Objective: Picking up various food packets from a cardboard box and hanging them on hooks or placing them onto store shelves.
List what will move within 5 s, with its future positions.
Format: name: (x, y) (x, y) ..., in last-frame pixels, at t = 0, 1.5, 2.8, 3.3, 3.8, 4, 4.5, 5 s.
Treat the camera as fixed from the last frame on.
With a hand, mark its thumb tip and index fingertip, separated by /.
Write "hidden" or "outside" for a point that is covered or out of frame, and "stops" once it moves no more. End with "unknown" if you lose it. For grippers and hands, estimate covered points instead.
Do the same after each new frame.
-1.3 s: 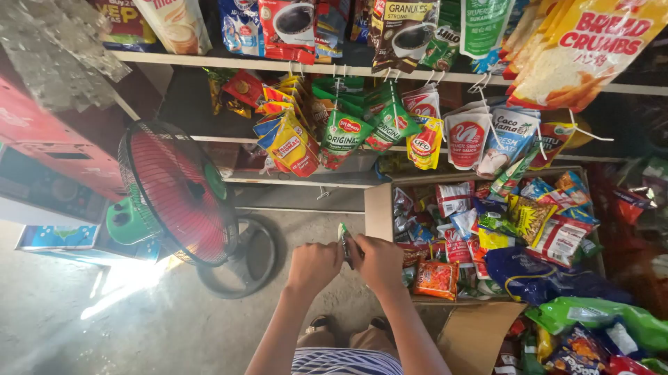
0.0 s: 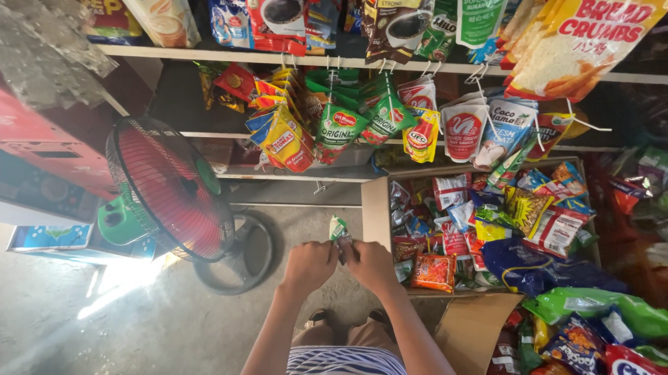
green Del Monte sauce pouch: (338, 233) (351, 230) (390, 170) (389, 148) (394, 131) stops
orange packet: (434, 272) (434, 272) (434, 272) (434, 272) (434, 272) (434, 272) (434, 272) (427, 283)
left hand: (336, 248)/(326, 258) (309, 215)/(324, 209) (385, 173)/(381, 152) (379, 150)/(374, 139) (384, 191)/(384, 171) (401, 213)/(402, 198) (448, 284)/(450, 278) (439, 304)/(441, 302)
right hand: (342, 243)/(350, 256) (368, 235)/(363, 231) (416, 150)/(416, 138) (417, 128)/(416, 115) (409, 178)/(413, 151) (413, 215)/(417, 197) (458, 281)/(465, 270) (451, 302)/(449, 291)

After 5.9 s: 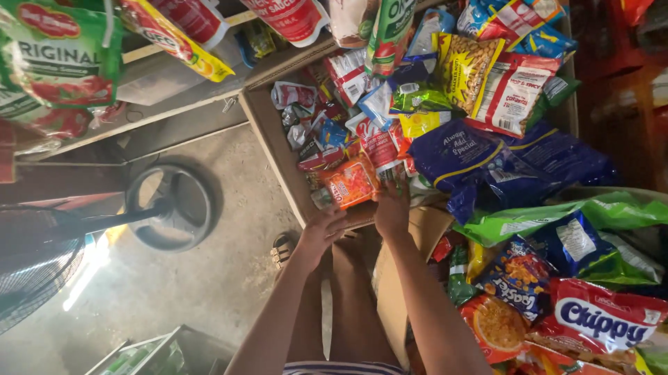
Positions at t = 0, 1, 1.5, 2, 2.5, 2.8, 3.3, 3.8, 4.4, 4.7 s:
green Del Monte sauce pouch: hidden (334, 197) (273, 231) (195, 252) (101, 239) (54, 214) outside (6, 100) (28, 59) (28, 59)
orange packet: (351, 182) (327, 186) stops
left hand: (331, 212)/(337, 206) (340, 214)/(332, 197) (259, 241)/(266, 234) (170, 255)/(176, 245) (5, 265)/(67, 250) outside outside outside (32, 150)/(19, 120) (146, 195)/(152, 170)
right hand: (382, 202)/(375, 196) (334, 250)/(326, 227) (292, 249)/(296, 236) (203, 250)/(205, 257) (84, 243)/(115, 240) outside/(38, 195) outside outside (43, 102)/(14, 52) (188, 187)/(180, 164)

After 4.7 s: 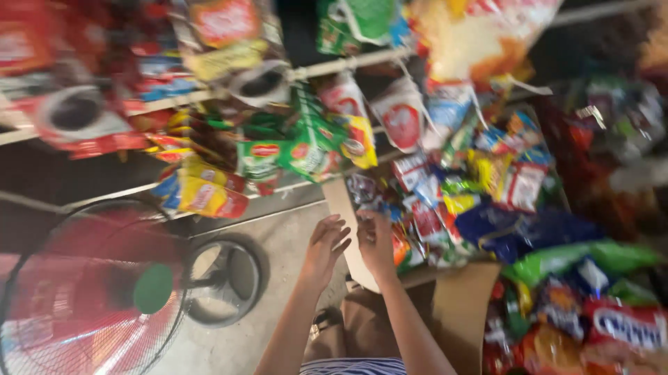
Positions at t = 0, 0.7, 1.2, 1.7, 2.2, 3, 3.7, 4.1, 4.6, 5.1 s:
large dark blue bag: (522, 231) (522, 231) (522, 231) (531, 250) (514, 245) (428, 287) (572, 329) outside outside outside
left hand: (336, 231)/(338, 219) (413, 304)/(416, 299) (447, 296)/(449, 294) (448, 282)/(449, 278) (424, 265)/(433, 267) (365, 278)/(380, 271) (522, 361)/(515, 335) outside/(629, 340) outside outside
right hand: (360, 228)/(362, 214) (422, 317)/(422, 305) (479, 269)/(485, 267) (498, 252)/(483, 253) (502, 246)/(483, 246) (479, 330)/(474, 314) outside outside outside outside

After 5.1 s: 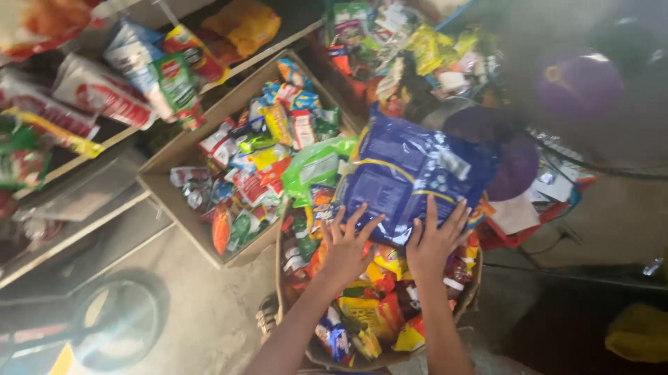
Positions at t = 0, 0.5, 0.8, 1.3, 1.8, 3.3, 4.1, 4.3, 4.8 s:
large dark blue bag: (415, 179) (408, 203) stops
red and white soy sauce pouch: hidden hidden hidden hidden hidden (265, 190) (198, 207) (181, 211) (112, 233)
left hand: (377, 249)/(381, 217) (270, 256)/(255, 224) (231, 261)/(230, 232) (248, 249)/(247, 228) (243, 233)/(244, 221) (223, 232)/(231, 231) (209, 208)/(215, 206) (174, 198)/(188, 192) (93, 213)/(117, 211)
right hand: (413, 221)/(427, 198) (269, 251)/(258, 229) (233, 253)/(225, 229) (253, 224)/(260, 205) (276, 204)/(283, 188) (256, 208)/(269, 204) (196, 236)/(188, 225) (203, 230)/(212, 216) (118, 255)/(124, 250)

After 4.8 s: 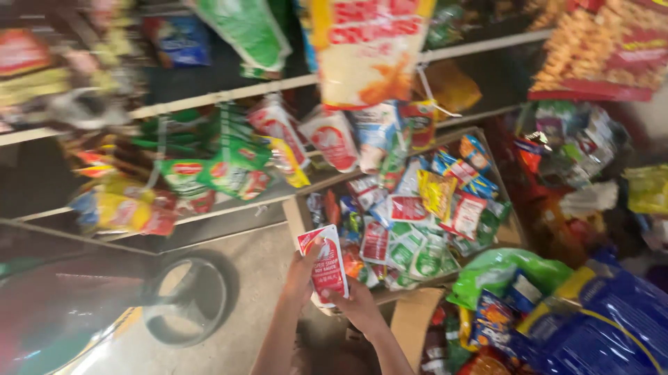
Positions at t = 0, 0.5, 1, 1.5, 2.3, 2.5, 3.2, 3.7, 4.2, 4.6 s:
red and white soy sauce pouch: (324, 265) (212, 276) (212, 275) (272, 252) (278, 211) (277, 206) (280, 204) (280, 206) (279, 206) (280, 196)
left hand: (319, 242)/(329, 242) (192, 256)/(204, 247) (207, 275)/(208, 269) (261, 252)/(255, 231) (267, 210)/(264, 188) (266, 204)/(263, 182) (259, 191)/(251, 168) (262, 178)/(261, 168) (261, 175)/(260, 168) (256, 163)/(257, 156)
right hand: (326, 291)/(324, 283) (211, 302)/(213, 288) (213, 289)/(210, 282) (272, 266)/(280, 243) (281, 221)/(284, 211) (280, 215)/(281, 207) (281, 211)/(284, 197) (277, 211)/(283, 197) (279, 213)/(285, 196) (281, 197)/(279, 192)

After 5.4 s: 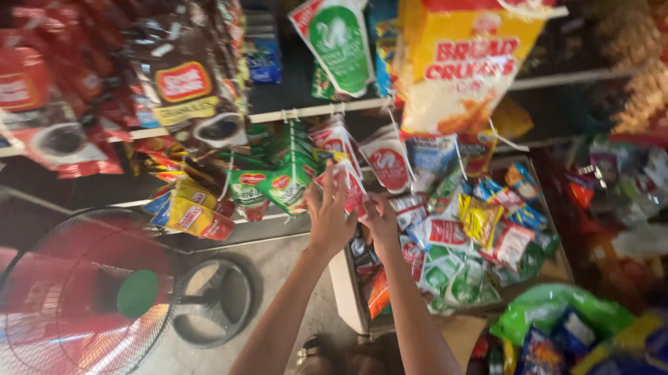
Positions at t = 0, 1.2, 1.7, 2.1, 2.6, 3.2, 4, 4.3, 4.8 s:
red and white soy sauce pouch: (413, 257) (413, 257) (413, 257) (413, 257) (404, 265) (405, 272) (400, 291) (404, 280) (400, 223)
left hand: (353, 212)/(342, 169) (446, 323)/(451, 294) (437, 304)/(438, 290) (424, 310)/(421, 288) (402, 293)/(400, 269) (403, 289)/(392, 268) (409, 262)/(410, 267) (409, 256)/(411, 258) (394, 204)/(393, 199)
right hand: (366, 199)/(364, 195) (453, 307)/(452, 298) (443, 290)/(440, 284) (430, 289)/(431, 284) (404, 283)/(409, 277) (410, 275)/(410, 274) (424, 299)/(421, 283) (434, 260)/(426, 257) (426, 198)/(427, 188)

